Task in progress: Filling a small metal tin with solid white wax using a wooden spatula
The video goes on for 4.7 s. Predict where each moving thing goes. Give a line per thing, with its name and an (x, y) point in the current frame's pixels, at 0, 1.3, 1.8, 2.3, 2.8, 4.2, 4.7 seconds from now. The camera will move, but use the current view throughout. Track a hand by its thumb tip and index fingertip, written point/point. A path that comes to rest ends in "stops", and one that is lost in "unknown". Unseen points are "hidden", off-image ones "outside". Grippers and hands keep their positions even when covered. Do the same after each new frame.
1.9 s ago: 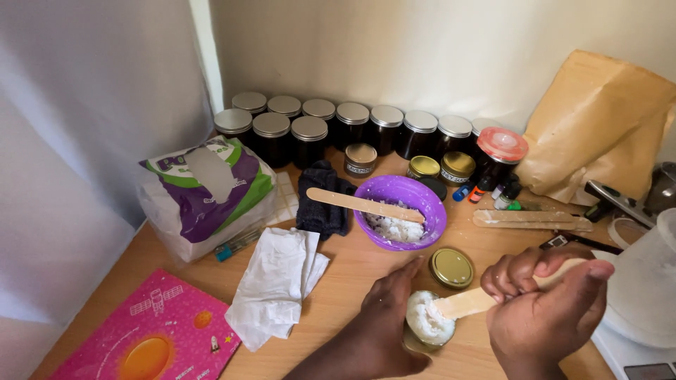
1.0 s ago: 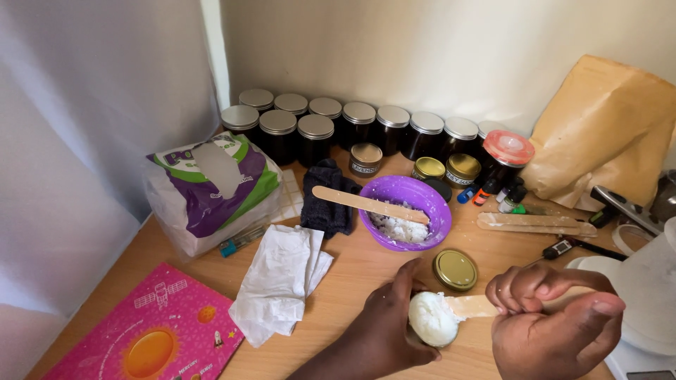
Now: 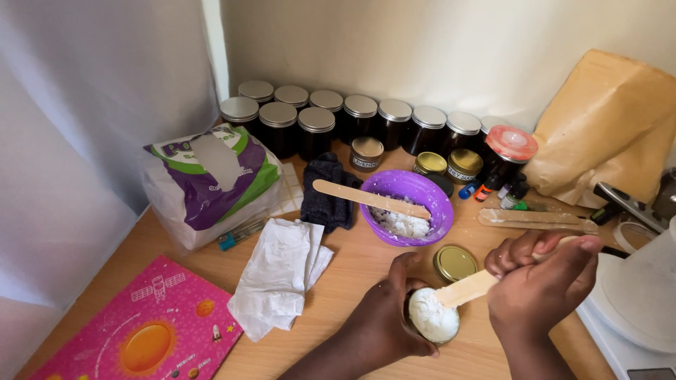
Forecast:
small gold metal tin of white wax: (432, 316) (402, 215) (411, 193) (420, 188) (426, 186) (430, 185) (421, 182)
wooden spatula: (502, 272) (495, 231) (502, 226) (496, 232) (500, 233) (502, 237) (508, 236)
left hand: (439, 355)/(420, 257) (420, 241)/(385, 162) (396, 218)/(419, 152) (399, 209)/(430, 168) (399, 199)/(434, 175) (424, 194)/(449, 187) (406, 192)/(437, 181)
right hand: (602, 242)/(544, 256) (528, 230)/(490, 217) (539, 233)/(510, 225) (517, 238)/(505, 237) (524, 232)/(505, 234) (514, 235)/(508, 239) (530, 240)/(520, 238)

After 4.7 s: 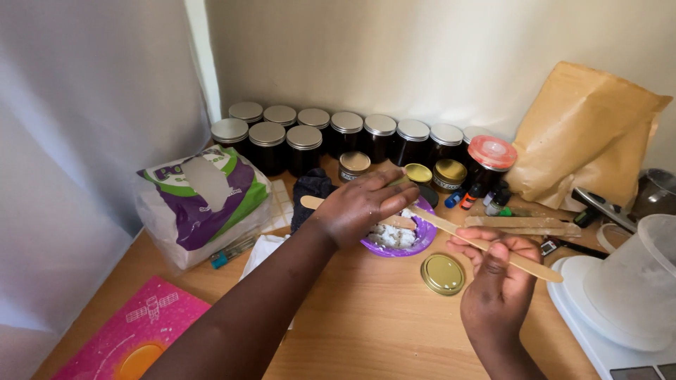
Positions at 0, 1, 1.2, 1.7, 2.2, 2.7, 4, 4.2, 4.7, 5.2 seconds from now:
small gold metal tin of white wax: (401, 194) (414, 203) (413, 201) (394, 174) (403, 300) (396, 314) stops
wooden spatula: (482, 243) (484, 246) (484, 239) (485, 240) (465, 246) (451, 238) (440, 236) (449, 240) (466, 244) (435, 238)
wooden spatula: (327, 206) (327, 206) (327, 206) (327, 206) (327, 206) (361, 212) (374, 232) (358, 230) (351, 224) (359, 231)
left hand: (389, 204)/(416, 192) (412, 220)/(433, 211) (407, 217)/(429, 210) (389, 197)/(412, 179) (418, 332)/(388, 267) (339, 192)/(333, 220) (342, 219)/(365, 223) (327, 219)/(353, 221) (316, 217)/(341, 218) (323, 218)/(350, 224)
right hand: (501, 246)/(494, 245) (490, 240)/(485, 243) (505, 228)/(484, 232) (524, 235)/(501, 239) (478, 251)/(479, 241) (456, 250)/(450, 233) (451, 236)/(447, 243) (458, 238)/(446, 236) (478, 240)/(470, 242) (428, 249)/(420, 240)

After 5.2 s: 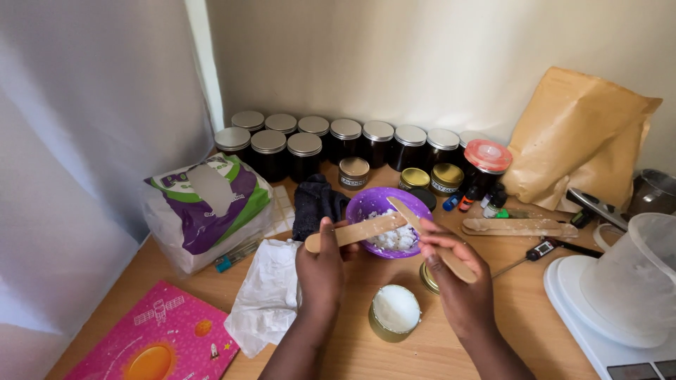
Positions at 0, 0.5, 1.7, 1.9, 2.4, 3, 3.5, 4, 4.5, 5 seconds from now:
wooden spatula: (432, 239) (440, 247) (405, 269) (421, 259) (419, 248) (417, 249) (448, 237) (457, 238) (461, 234) (447, 245)
wooden spatula: (357, 231) (361, 232) (341, 230) (350, 229) (340, 235) (338, 230) (370, 240) (367, 235) (353, 231) (346, 226)
left hand: (324, 221)/(350, 226) (328, 221)/(353, 225) (316, 230)/(314, 234) (312, 232)/(312, 238) (316, 239)/(318, 238) (315, 237)/(316, 239) (345, 246)/(350, 247) (332, 226)/(355, 238) (320, 222)/(340, 232) (312, 222)/(332, 229)
right hand: (425, 249)/(417, 241) (448, 251)/(437, 256) (408, 283)/(398, 271) (423, 269)/(412, 253) (426, 262)/(413, 246) (422, 263)/(410, 245) (463, 245)/(461, 235) (482, 231)/(473, 239) (479, 235)/(477, 230) (462, 247)/(448, 241)

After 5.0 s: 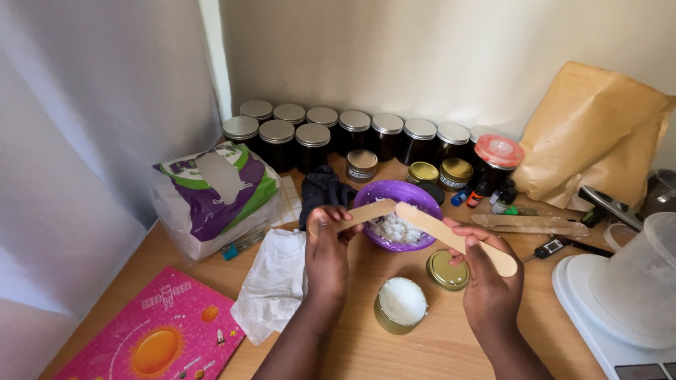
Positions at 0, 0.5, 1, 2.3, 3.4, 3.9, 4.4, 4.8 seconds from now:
small gold metal tin of white wax: (401, 305) (401, 305) (401, 305) (411, 307) (414, 312) stops
wooden spatula: (455, 239) (471, 226) (468, 225) (464, 274) (488, 286) (482, 278) (482, 274) (473, 277)
wooden spatula: (353, 216) (368, 220) (368, 220) (360, 225) stops
left hand: (318, 211)/(338, 220) (327, 210)/(350, 217) (332, 214)/(352, 221) (413, 346)/(396, 257) (425, 350)/(417, 294) stops
right hand: (471, 241)/(457, 235) (514, 226)/(486, 228) (509, 225)/(476, 217) (509, 248)/(479, 242) (541, 268)/(504, 272) (535, 242)/(503, 256) (541, 228)/(511, 244) (530, 228)/(504, 244)

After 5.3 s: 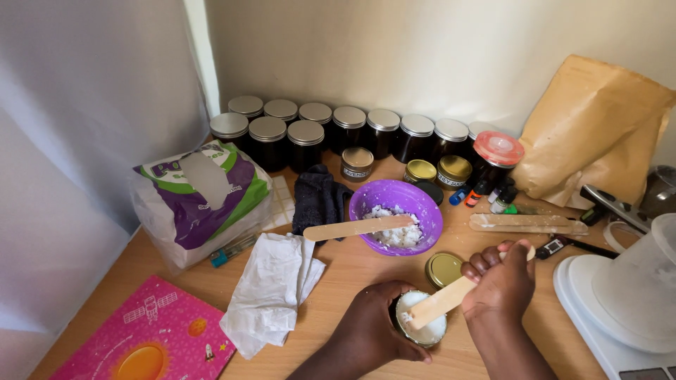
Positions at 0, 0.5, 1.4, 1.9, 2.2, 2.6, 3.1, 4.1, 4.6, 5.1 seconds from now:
wooden spatula: (469, 285) (494, 285) (499, 294) (492, 286) (490, 284) (482, 281) (504, 295) (522, 299) (501, 299) (497, 284)
left hand: (432, 364)/(422, 301) (413, 357)/(405, 258) (431, 364)/(424, 306) (431, 365)/(426, 305) (432, 367)/(427, 305) (433, 367)/(429, 306) (430, 363)/(410, 279) (433, 363)/(426, 298) (433, 363)/(424, 298) (433, 367)/(429, 304)
right hand: (519, 243)/(505, 252) (562, 245)/(550, 256) (561, 268)/(521, 276) (556, 243)/(519, 264) (553, 235)/(519, 259) (534, 232)/(515, 254) (577, 269)/(537, 281) (594, 273)/(552, 287) (555, 268)/(517, 285) (549, 245)/(531, 263)

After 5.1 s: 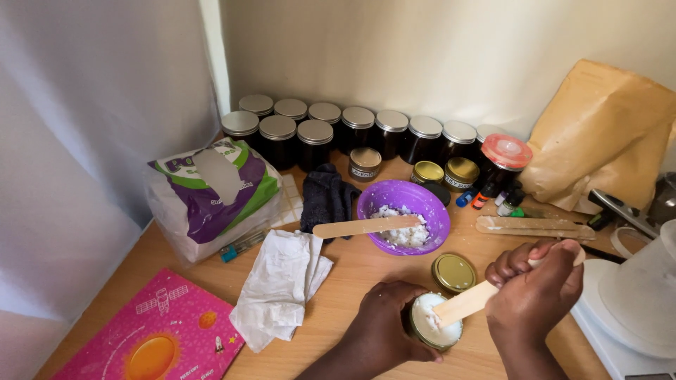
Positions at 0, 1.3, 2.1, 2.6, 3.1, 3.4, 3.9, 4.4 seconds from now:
wooden spatula: (505, 284) (521, 301) (505, 281) (523, 291) (514, 301) (503, 295) (499, 283) (525, 291)
left hand: (439, 364)/(436, 302) (441, 361)/(433, 296) (439, 361)/(439, 296) (422, 344)/(421, 263) (440, 358)/(432, 295) (440, 358)/(433, 294) (441, 360)/(435, 296) (436, 344)/(419, 279)
right hand: (557, 246)/(539, 264) (579, 283)/(545, 295) (582, 246)/(539, 268) (611, 264)/(559, 282) (572, 290)/(527, 299) (547, 270)/(514, 289) (556, 243)/(534, 260) (614, 267)/(559, 283)

